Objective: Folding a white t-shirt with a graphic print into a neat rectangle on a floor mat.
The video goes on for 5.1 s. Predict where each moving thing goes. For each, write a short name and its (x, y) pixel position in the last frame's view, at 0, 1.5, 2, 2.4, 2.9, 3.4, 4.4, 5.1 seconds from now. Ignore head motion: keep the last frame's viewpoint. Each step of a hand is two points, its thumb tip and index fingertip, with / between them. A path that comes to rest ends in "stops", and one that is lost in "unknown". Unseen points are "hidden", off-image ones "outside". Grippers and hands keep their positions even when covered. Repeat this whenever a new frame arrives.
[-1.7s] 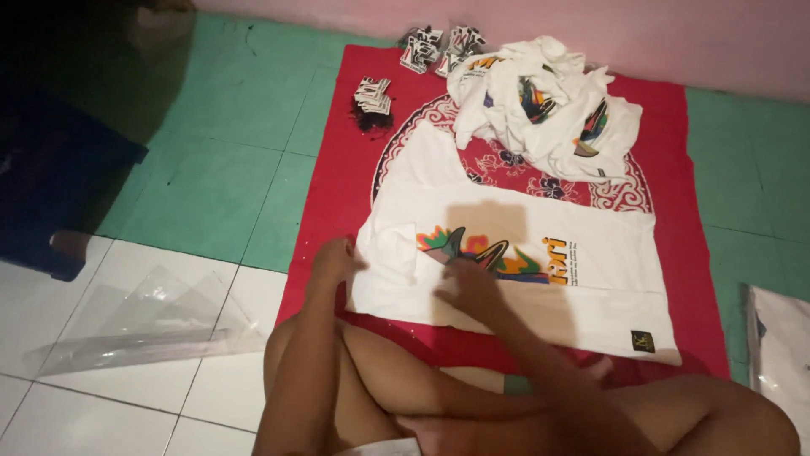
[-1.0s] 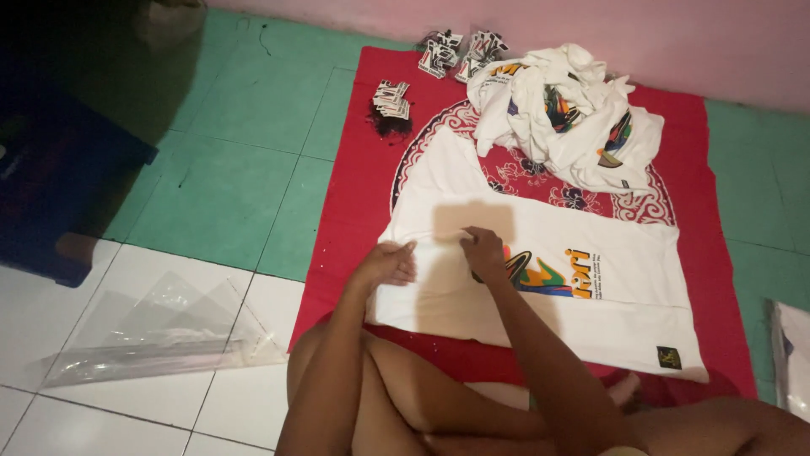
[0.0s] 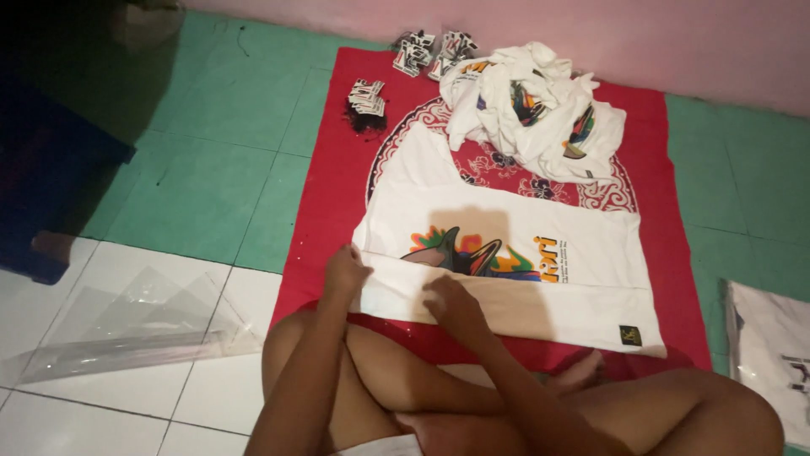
white t-shirt with colorful graphic print: (500, 263) (494, 260) (500, 252) (498, 259) (503, 255) (501, 253) (501, 258) (503, 286)
left hand: (372, 270)/(359, 259) (366, 213)/(361, 214) (371, 210)/(359, 212) (371, 208)/(364, 211) (383, 200)/(368, 195) (434, 235)/(427, 198) (408, 139)/(403, 137) (379, 271)/(389, 261)
right hand: (421, 306)/(423, 291) (621, 225)/(629, 218) (643, 206)/(643, 202) (639, 217)/(639, 211) (641, 212)/(637, 206) (523, 262)/(517, 225) (624, 224)/(626, 216) (663, 287)/(658, 283)

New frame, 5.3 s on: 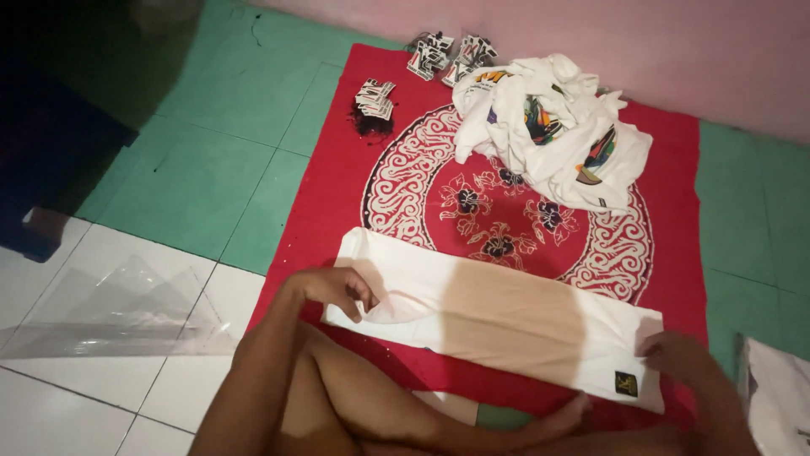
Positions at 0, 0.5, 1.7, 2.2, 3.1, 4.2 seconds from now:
white t-shirt with colorful graphic print: (496, 319) (496, 316) (482, 312) (480, 312) (483, 314) (492, 314)
left hand: (357, 319)/(364, 312) (383, 257)/(375, 249) (410, 299)/(404, 250) (407, 307)/(400, 250) (386, 294)/(378, 273) (344, 302)/(308, 259)
right hand: (651, 362)/(642, 353) (643, 364)/(635, 356) (584, 313)/(613, 294) (637, 332)/(654, 333) (649, 337)/(661, 330) (641, 351)/(660, 353)

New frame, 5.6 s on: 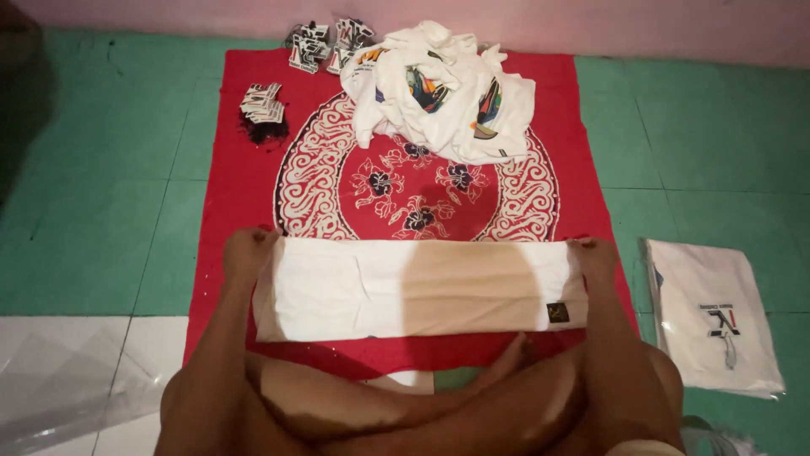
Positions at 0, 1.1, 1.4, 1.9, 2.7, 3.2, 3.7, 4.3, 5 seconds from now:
white t-shirt with colorful graphic print: (420, 288) (420, 286) (411, 289) (417, 289) (398, 295) (390, 294) (397, 296) (392, 295) (358, 286)
left hand: (278, 234)/(271, 240) (346, 274)/(330, 239) (344, 287)/(328, 243) (346, 290)/(329, 243) (477, 253)/(485, 266) (484, 291)/(473, 264) (517, 318)/(500, 270) (521, 326)/(521, 321) (409, 314)/(398, 300)
right hand: (567, 244)/(573, 249) (458, 273)/(465, 239) (528, 250)/(562, 234) (560, 277)/(583, 271) (515, 277)/(524, 245) (520, 262)/(518, 238) (513, 320)/(498, 254) (544, 271)/(518, 244) (442, 236)/(443, 223)

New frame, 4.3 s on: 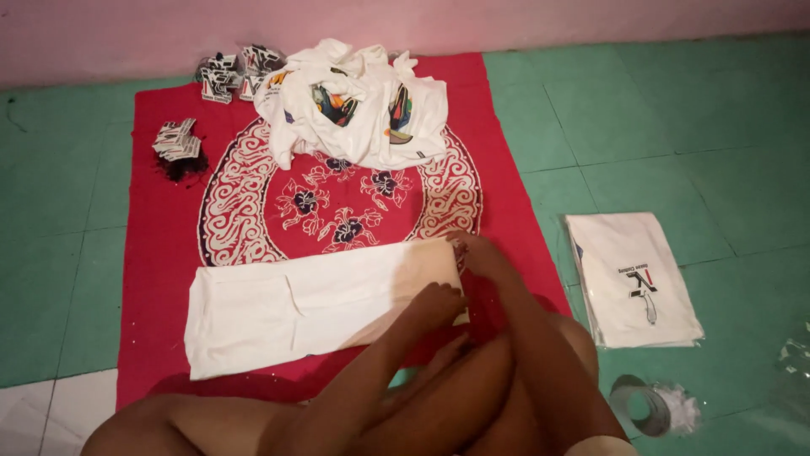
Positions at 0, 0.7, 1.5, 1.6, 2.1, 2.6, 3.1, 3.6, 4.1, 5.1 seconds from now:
white t-shirt with colorful graphic print: (327, 305) (281, 302) (256, 320) (260, 322) (252, 309) (306, 230) (325, 261) (332, 262) (330, 265) (336, 261)
left hand: (459, 315)/(458, 310) (333, 321)/(322, 309) (198, 365)/(184, 349) (201, 355)/(192, 349) (201, 334)/(191, 320) (244, 220)/(238, 201) (286, 322)/(297, 311) (290, 314)/(287, 308) (287, 296)/(275, 294) (289, 211)/(282, 207)
right hand: (468, 259)/(441, 236) (358, 240)/(358, 227) (206, 284)/(203, 273) (207, 283)/(206, 272) (305, 256)/(300, 243) (365, 190)/(363, 177) (379, 296)/(373, 289) (382, 296)/(390, 278) (377, 276)/(385, 272) (375, 193)/(387, 189)

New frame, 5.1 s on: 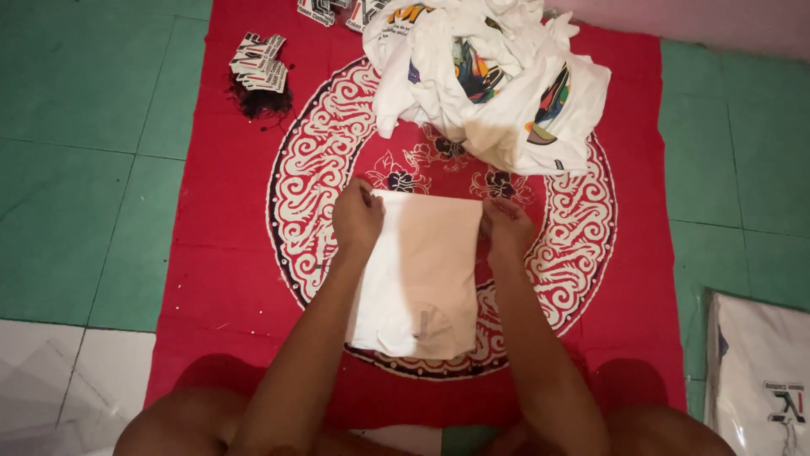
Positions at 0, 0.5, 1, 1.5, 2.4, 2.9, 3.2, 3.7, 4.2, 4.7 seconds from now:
left hand: (377, 198)/(370, 191) (425, 238)/(419, 197) (365, 301)/(349, 302) (352, 314)/(345, 308) (363, 293)/(349, 285) (364, 273)/(352, 268) (365, 277)/(355, 271) (361, 273)/(360, 272) (362, 273)/(358, 276) (401, 275)/(388, 239)
right hand: (486, 200)/(499, 196) (435, 233)/(455, 198) (471, 297)/(475, 290) (462, 329)/(465, 319) (461, 302)/(469, 305) (462, 285)/(468, 288) (456, 283)/(459, 277) (462, 273)/(468, 267) (461, 252)/(469, 250) (462, 239)/(468, 238)

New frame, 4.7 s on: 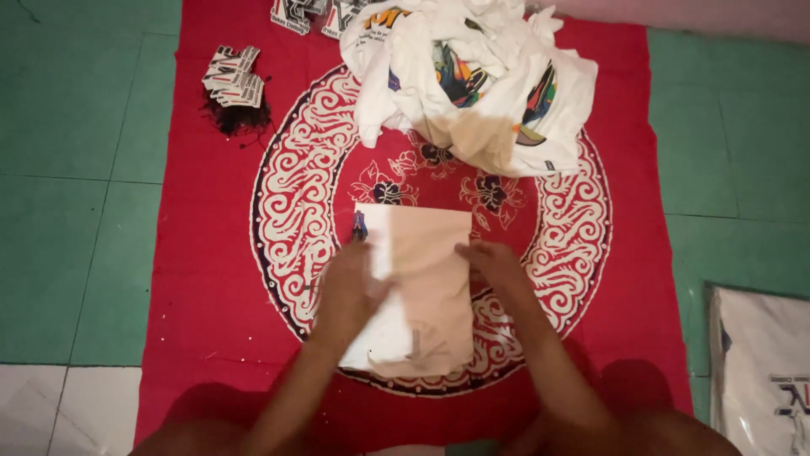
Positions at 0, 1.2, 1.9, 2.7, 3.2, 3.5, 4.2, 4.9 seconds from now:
white t-shirt with colorful graphic print: (410, 289) (406, 282) (408, 282) (412, 277) (407, 285) (410, 280) (411, 313) (411, 313)
left hand: (393, 289)/(378, 252) (414, 301)/(373, 234) (434, 321)/(417, 252) (410, 257)/(408, 218) (401, 249)/(384, 206) (350, 246)/(343, 215) (69, 425)/(41, 414) (107, 344)/(59, 327)
right hand: (455, 247)/(461, 244) (452, 262)/(463, 244) (463, 217)/(467, 225) (416, 228)/(427, 199) (420, 268)/(434, 224) (373, 339)/(378, 328) (385, 353)/(380, 354) (512, 303)/(509, 298)

